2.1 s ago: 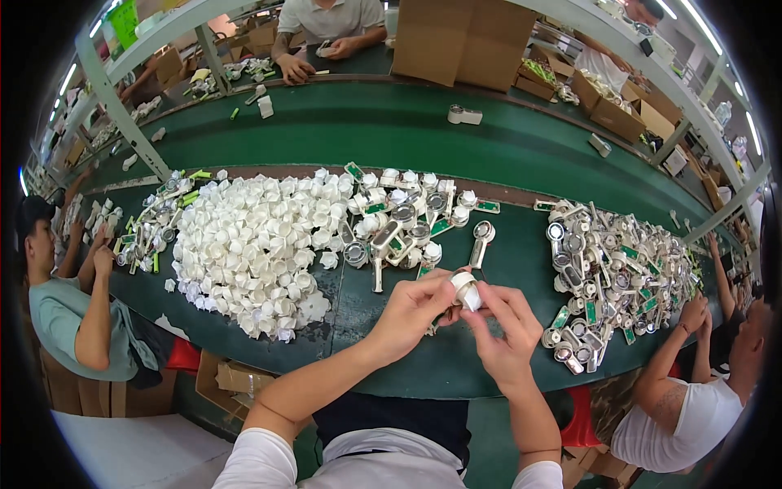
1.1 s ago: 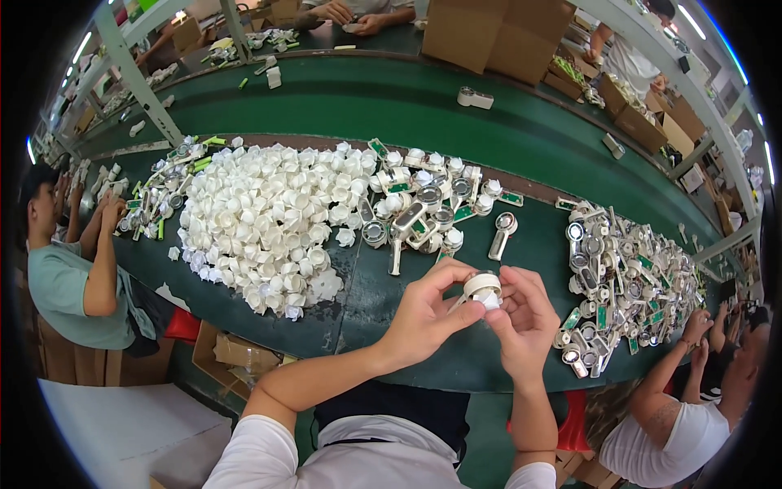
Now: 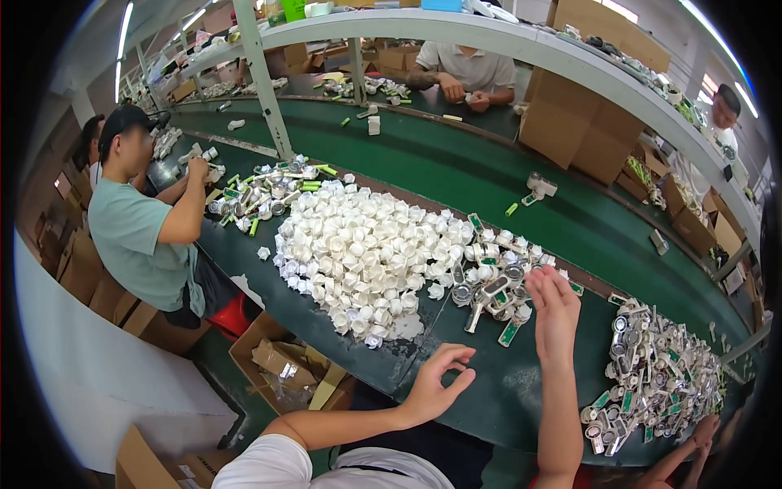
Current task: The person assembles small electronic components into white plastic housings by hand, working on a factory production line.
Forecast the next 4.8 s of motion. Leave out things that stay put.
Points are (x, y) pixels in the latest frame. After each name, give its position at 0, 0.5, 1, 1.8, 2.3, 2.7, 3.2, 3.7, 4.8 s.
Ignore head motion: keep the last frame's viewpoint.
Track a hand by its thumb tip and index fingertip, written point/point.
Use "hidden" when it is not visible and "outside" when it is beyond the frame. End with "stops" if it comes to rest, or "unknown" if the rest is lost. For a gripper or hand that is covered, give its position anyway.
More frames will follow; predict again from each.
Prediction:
mini fan housing with circuit board: (563, 315) (563, 315) (563, 315) (556, 295) (548, 347) (533, 357) (536, 369) (531, 376) (536, 411)
white plastic fan blade: hidden hidden hidden (457, 395) (591, 367) (573, 363) (561, 386) (552, 396) (568, 409)
left hand: (472, 372)/(473, 350) (451, 383)/(452, 376) (377, 347)/(373, 337) (557, 316)/(562, 303) (568, 339)/(571, 328) (551, 362)/(560, 352) (539, 394)/(555, 373) (544, 410)/(553, 384) (555, 428)/(565, 396)
right hand: (552, 276)/(545, 267) (454, 331)/(455, 317) (412, 322)/(418, 306) (460, 402)/(457, 389) (580, 375)/(599, 361) (563, 372)/(581, 357) (552, 397)/(572, 383) (543, 408)/(564, 395) (573, 408)/(573, 390)

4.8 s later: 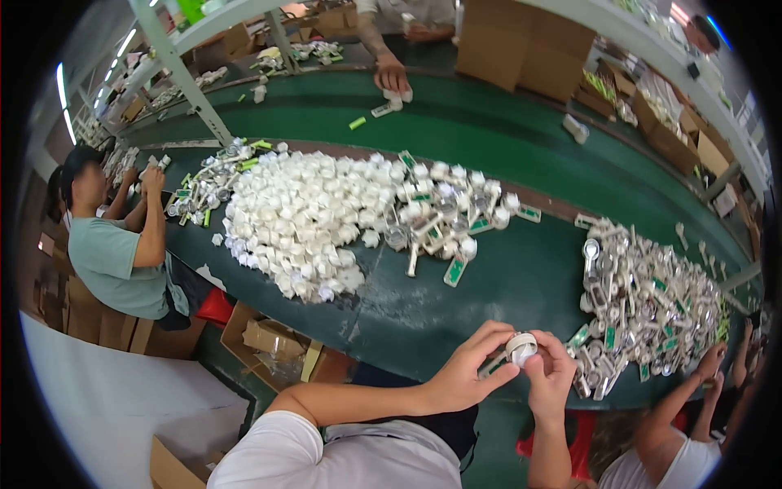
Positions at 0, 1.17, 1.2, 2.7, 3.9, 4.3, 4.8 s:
mini fan housing with circuit board: (511, 351) (417, 97) stops
mini fan housing with circuit board: hidden hidden hidden (508, 298) (469, 288) (472, 251) (488, 212)
white plastic fan blade: hidden hidden hidden (519, 312) (501, 311) (504, 251) hidden
left hand: (512, 377)/(519, 339) (305, 313)/(305, 309) (308, 308)/(308, 304) (500, 321)/(520, 278) (496, 322)/(499, 289) (479, 285)/(465, 246) (488, 298)/(487, 265)
right hand: (528, 354)/(530, 332) (346, 306)/(347, 297) (354, 307)/(355, 298) (509, 321)/(528, 305) (502, 316)/(508, 289) (512, 242)/(499, 242) (506, 194)/(507, 199)

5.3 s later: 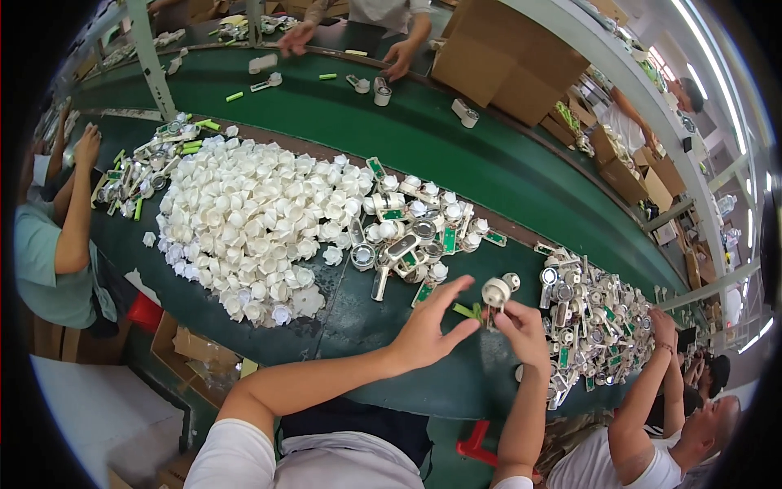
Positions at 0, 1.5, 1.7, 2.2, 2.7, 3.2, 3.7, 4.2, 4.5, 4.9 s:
mini fan housing with circuit board: (494, 301) (314, 320) (326, 322) (370, 322) (391, 346) (468, 159) (453, 86) stops
white plastic fan blade: hidden (354, 331) (372, 316) (379, 325) (399, 352) (490, 164) hidden hidden hidden hidden
white plastic fan blade: hidden hidden hidden hidden hidden hidden hidden (377, 282) (434, 354) (454, 353)
left hand: (473, 320)/(470, 282) (330, 336)/(321, 278) (342, 338)/(334, 281) (385, 344)/(376, 286) (401, 364)/(395, 317) (371, 339)/(354, 297) (359, 353)/(357, 337) (350, 322)/(352, 308) (504, 296)/(505, 269) (498, 293)/(501, 271)
right hand: (492, 318)/(486, 313) (357, 341)/(354, 322) (372, 337)/(372, 315) (383, 341)/(388, 321) (399, 359)/(399, 315) (509, 180)/(484, 171) (349, 226)/(346, 214) (388, 289)/(394, 291) (439, 360)/(441, 348) (455, 363)/(464, 344)

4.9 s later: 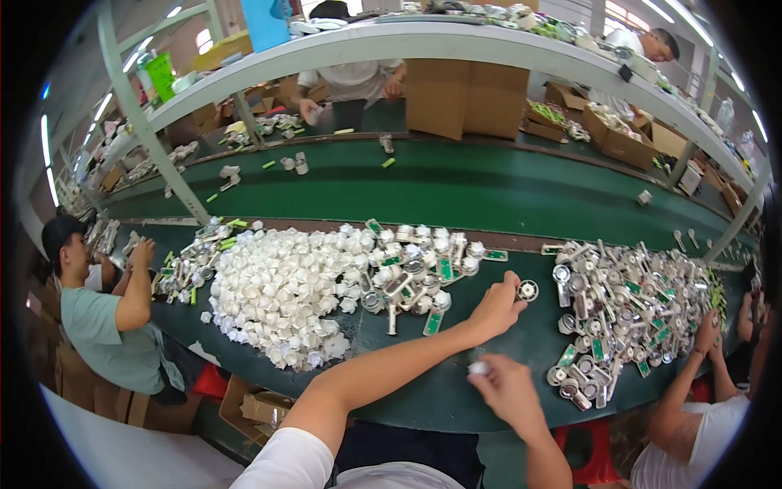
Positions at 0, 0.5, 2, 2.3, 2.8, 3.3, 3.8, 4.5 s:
mini fan housing with circuit board: (523, 293) (487, 316) (477, 324) (486, 327) (475, 337) (493, 192) (378, 162) (378, 162)
white plastic fan blade: (478, 368) (505, 319) (489, 329) (502, 326) (490, 331) (507, 193) hidden hidden
left hand: (518, 304)/(515, 283) (494, 333)/(494, 300) (479, 338)/(480, 315) (492, 344)/(488, 315) (484, 343)/(477, 332) (431, 355)/(412, 320) (338, 376)/(331, 370) (447, 317)/(447, 305)
right hand: (480, 377)/(486, 358) (503, 331)/(511, 310) (482, 341)/(494, 323) (503, 344)/(515, 313) (498, 330)/(494, 317) (515, 203)/(501, 201) (350, 342)/(345, 328) (417, 373)/(431, 377)

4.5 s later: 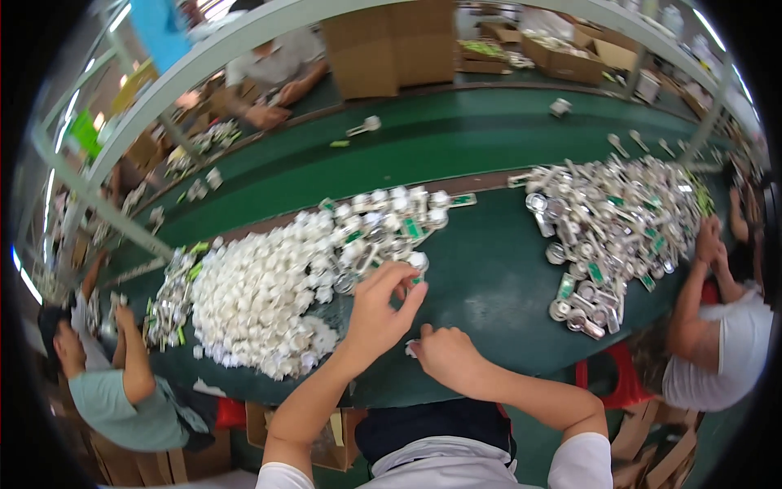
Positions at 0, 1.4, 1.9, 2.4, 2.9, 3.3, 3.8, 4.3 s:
mini fan housing with circuit board: hidden (449, 325) (464, 315) (457, 340) (423, 125) (441, 112) stops
white plastic fan blade: (413, 348) (462, 318) (458, 316) (445, 343) (405, 143) hidden hidden hidden
white plastic fan blade: hidden hidden hidden hidden hidden hidden (370, 343) (415, 350)
left hand: (420, 286)/(416, 274) (449, 285)/(453, 305) (457, 315)/(454, 303) (449, 346)/(440, 327) (422, 343)/(414, 317) (391, 385)/(385, 379) (338, 362)/(341, 361) (505, 244)/(524, 224)
right hand: (411, 350)/(426, 350) (459, 330)/(467, 308) (460, 328)/(466, 308) (447, 345)/(441, 318) (436, 150)/(415, 166) (347, 346)/(337, 333) (368, 346)/(365, 338) (426, 358)/(423, 347)

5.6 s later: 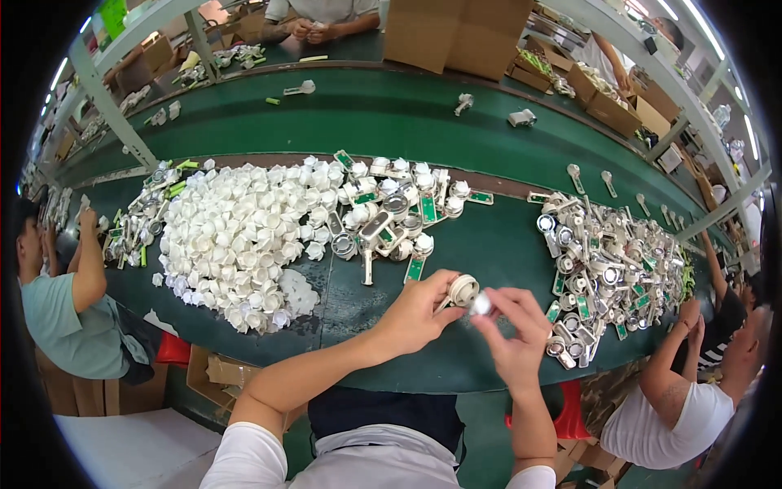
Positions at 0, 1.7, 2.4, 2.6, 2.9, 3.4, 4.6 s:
mini fan housing with circuit board: (464, 104) (464, 104) (464, 104) (421, 95) (420, 99) hidden (439, 287)
mini fan housing with circuit board: (457, 293) (454, 289) (442, 260) stops
mini fan housing with circuit board: (575, 177) (575, 177) (575, 177) (575, 177) (575, 177) (575, 177) (555, 159)
white plastic fan blade: (480, 304) (456, 272) (451, 245) stops
left hand: (461, 312)/(464, 276) (410, 321)/(409, 294) (411, 113)/(401, 106) (417, 106)/(404, 99) (409, 110)/(405, 104) (418, 265)/(423, 255) (466, 357)/(466, 351)
right hand: (477, 318)/(490, 291) (455, 267)/(450, 264) (457, 256)/(469, 241) (462, 265)/(472, 250) (478, 259)/(490, 247) (481, 233)/(492, 223) (542, 172)/(553, 167)

